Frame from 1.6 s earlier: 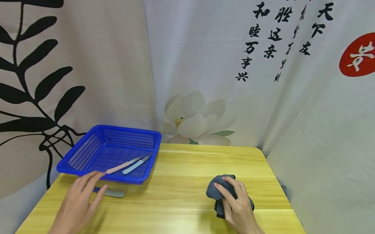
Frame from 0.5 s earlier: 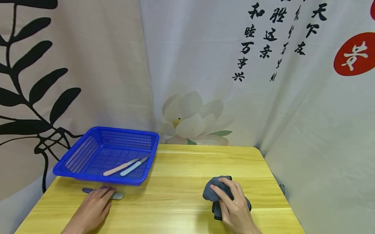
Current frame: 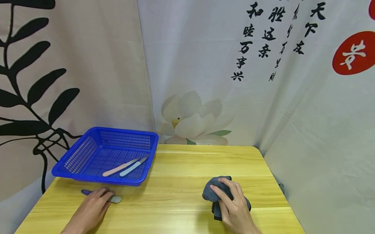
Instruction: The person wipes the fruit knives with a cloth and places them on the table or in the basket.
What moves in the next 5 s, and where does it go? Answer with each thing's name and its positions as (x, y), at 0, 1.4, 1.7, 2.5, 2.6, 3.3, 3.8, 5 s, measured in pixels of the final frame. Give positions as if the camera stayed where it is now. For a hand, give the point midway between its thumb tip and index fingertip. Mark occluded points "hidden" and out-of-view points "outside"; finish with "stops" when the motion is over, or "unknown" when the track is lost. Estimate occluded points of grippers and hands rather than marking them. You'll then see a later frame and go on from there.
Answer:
green-handled fruit knife: (110, 198) (142, 198) (148, 193) (169, 184) (170, 184) (171, 180) (171, 181) (167, 177)
dark grey cloth: (223, 194) (224, 195) (224, 196) (220, 189) (219, 187) (207, 185) (202, 185) (220, 180)
left hand: (112, 200) (139, 201) (146, 193) (159, 181) (159, 181) (159, 180) (161, 180) (153, 177)
right hand: (212, 191) (211, 192) (211, 192) (208, 185) (208, 184) (194, 182) (189, 185) (207, 175)

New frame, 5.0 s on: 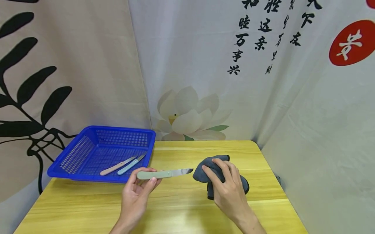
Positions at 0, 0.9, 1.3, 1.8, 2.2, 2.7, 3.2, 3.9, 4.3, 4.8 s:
dark grey cloth: (218, 175) (202, 178) (208, 177) (221, 174) (211, 176) (198, 179) (203, 177) (214, 175) (222, 172) (199, 178)
right hand: (205, 172) (188, 178) (194, 176) (207, 170) (196, 174) (185, 181) (190, 178) (200, 174) (207, 170) (186, 180)

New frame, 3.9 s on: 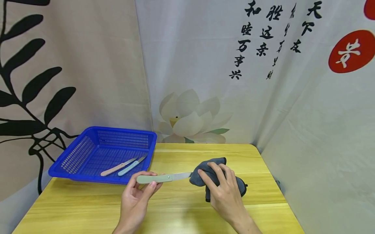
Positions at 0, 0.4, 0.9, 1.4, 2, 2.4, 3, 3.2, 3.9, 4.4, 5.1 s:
dark grey cloth: (215, 177) (223, 175) (201, 180) (200, 181) (209, 180) (217, 180) (207, 180) (200, 181) (202, 181) (209, 180) (219, 180)
right hand: (202, 176) (209, 172) (188, 181) (188, 184) (197, 181) (204, 179) (193, 180) (186, 183) (188, 183) (196, 180) (204, 178)

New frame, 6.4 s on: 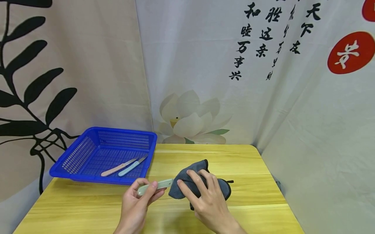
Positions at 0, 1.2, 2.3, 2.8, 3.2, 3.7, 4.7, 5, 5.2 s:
dark grey cloth: (197, 183) (217, 175) (195, 181) (202, 178) (210, 175) (212, 174) (199, 179) (205, 177) (212, 176)
right hand: (183, 186) (203, 174) (180, 184) (189, 179) (197, 176) (197, 175) (186, 182) (191, 179) (198, 176)

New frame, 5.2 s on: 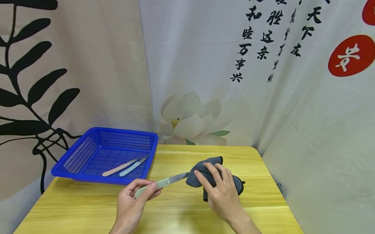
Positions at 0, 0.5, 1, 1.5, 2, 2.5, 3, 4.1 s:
dark grey cloth: (213, 177) (216, 177) (195, 183) (198, 183) (209, 178) (222, 172) (200, 180) (206, 179)
right hand: (199, 176) (201, 176) (180, 185) (185, 186) (194, 179) (207, 171) (186, 182) (191, 180)

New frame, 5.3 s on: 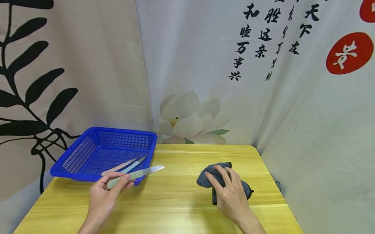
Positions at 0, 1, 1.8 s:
green-handled fruit knife: (136, 175) (110, 153) (123, 162)
dark grey cloth: (221, 182) (224, 184) (231, 183)
left hand: (125, 175) (99, 146) (114, 152)
right hand: (208, 180) (210, 181) (217, 178)

